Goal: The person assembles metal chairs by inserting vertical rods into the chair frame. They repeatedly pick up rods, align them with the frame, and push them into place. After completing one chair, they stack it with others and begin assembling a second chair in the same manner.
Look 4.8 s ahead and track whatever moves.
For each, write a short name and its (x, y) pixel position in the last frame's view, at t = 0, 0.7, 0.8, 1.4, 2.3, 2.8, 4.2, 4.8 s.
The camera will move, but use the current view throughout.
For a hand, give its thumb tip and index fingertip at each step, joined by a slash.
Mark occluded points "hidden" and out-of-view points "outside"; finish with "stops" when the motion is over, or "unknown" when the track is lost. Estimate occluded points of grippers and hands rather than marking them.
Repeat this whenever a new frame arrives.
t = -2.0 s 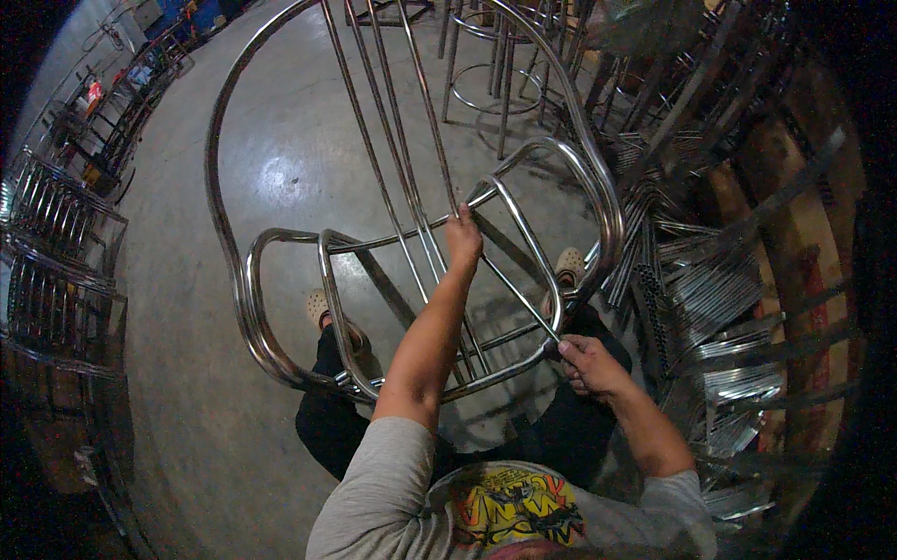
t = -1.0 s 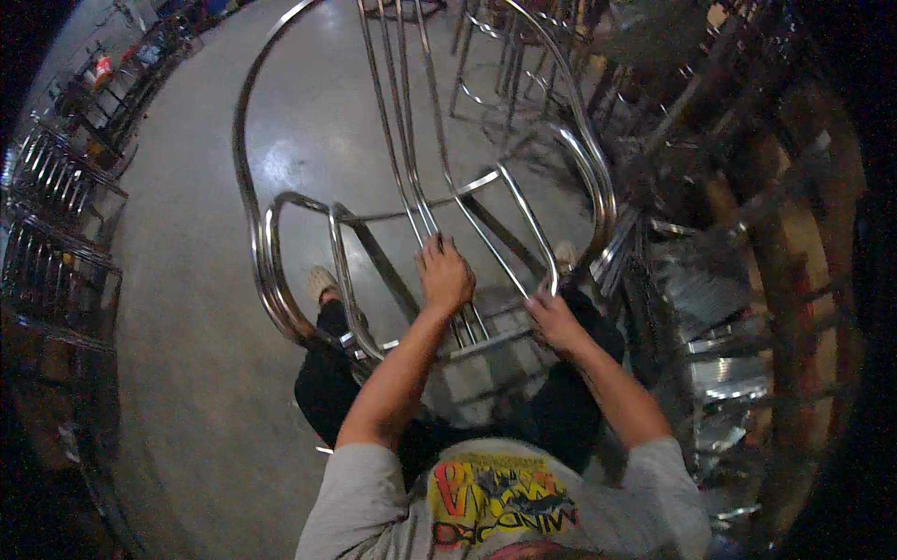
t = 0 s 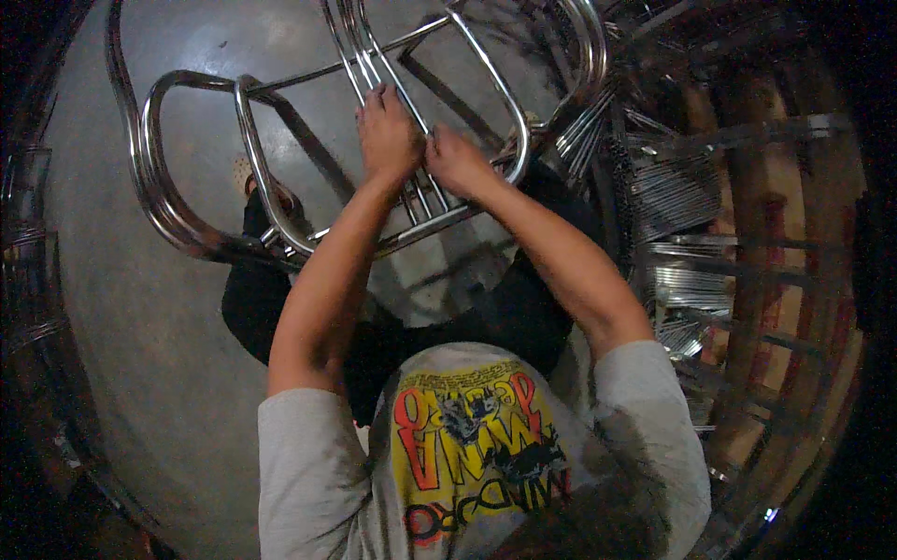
chrome chair frame: (357, 59) (354, 61) (351, 63) (354, 64) (360, 63) (361, 64) (371, 72) (368, 72)
left hand: (403, 118)/(389, 87) (396, 116)/(389, 93) (394, 118)/(388, 94) (399, 118)/(395, 96) (413, 112)/(399, 79) (389, 105)/(383, 124) (397, 74)/(401, 86) (386, 59)/(395, 72)
right hand: (425, 142)/(438, 142) (421, 160)/(435, 152) (424, 171)/(439, 171) (434, 172)/(444, 170) (419, 125)/(430, 124) (403, 98)/(410, 116) (409, 124)/(421, 126) (410, 104)/(426, 115)

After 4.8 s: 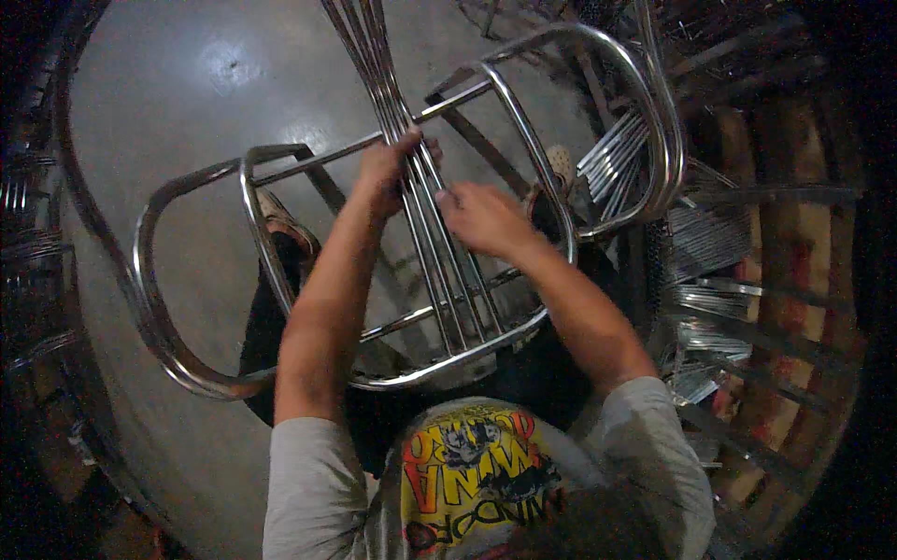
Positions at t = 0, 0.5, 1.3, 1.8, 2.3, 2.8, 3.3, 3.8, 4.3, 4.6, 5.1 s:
chrome chair frame: (392, 133) (388, 138) (392, 136) (378, 141) (377, 143) (385, 140) (385, 140) (389, 136) (384, 133) (370, 135) (352, 142)
bent chrome rod: (412, 122) (410, 121) (414, 122) (409, 123) (407, 133) (441, 121) (451, 118) (421, 126) (425, 119) (401, 122) (373, 136)
left hand: (414, 124)/(424, 137) (415, 131)/(418, 148) (416, 127)/(419, 140) (349, 136)/(342, 151) (351, 135)/(348, 151) (357, 131)/(352, 148) (356, 132)/(351, 152) (354, 126)/(350, 145) (355, 130)/(349, 140) (343, 136)/(335, 141) (330, 138)/(317, 149)
right hand: (443, 185)/(461, 192) (357, 32)/(378, 38) (385, 22)/(376, 40) (378, 24)/(374, 50) (374, 17)/(370, 53) (414, 11)/(402, 43) (397, 14)/(409, 33) (399, 20)/(388, 53) (521, 171)/(510, 155) (749, 242)/(738, 222) (639, 160)/(647, 161)

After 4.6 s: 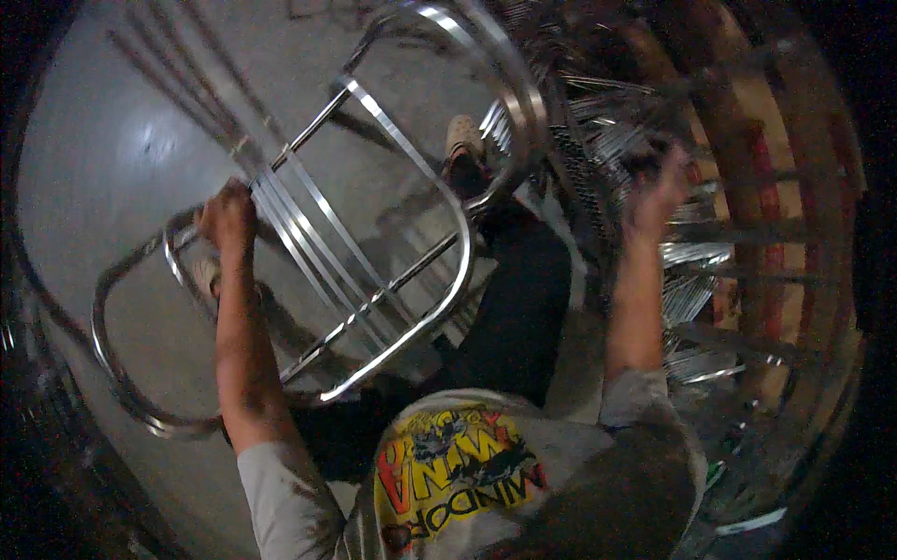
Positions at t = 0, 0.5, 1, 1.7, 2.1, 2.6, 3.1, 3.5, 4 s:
chrome chair frame: (259, 175) (245, 188) (251, 179) (261, 177) stops
bent chrome rod: (287, 151) (266, 173) (272, 161) (289, 147) stops
bent chrome rod: hidden (553, 86) (575, 82) (206, 195) (223, 207) (221, 183) (243, 204) (242, 197) (238, 179)
left hand: (237, 184)/(234, 190) (225, 192)/(221, 204) (232, 186)/(230, 198) (134, 144)/(186, 108) (184, 165)/(225, 169) (188, 154)/(230, 159) (273, 221)/(284, 236) (275, 233)/(288, 238) (267, 200)/(281, 213)
right hand: (663, 146)/(647, 129) (538, 102)/(549, 100) (579, 73)/(580, 82) (455, 350)/(440, 307) (410, 339)/(396, 316) (390, 326)/(384, 302) (332, 321)/(333, 296) (363, 334)/(349, 305) (371, 341)/(352, 316)

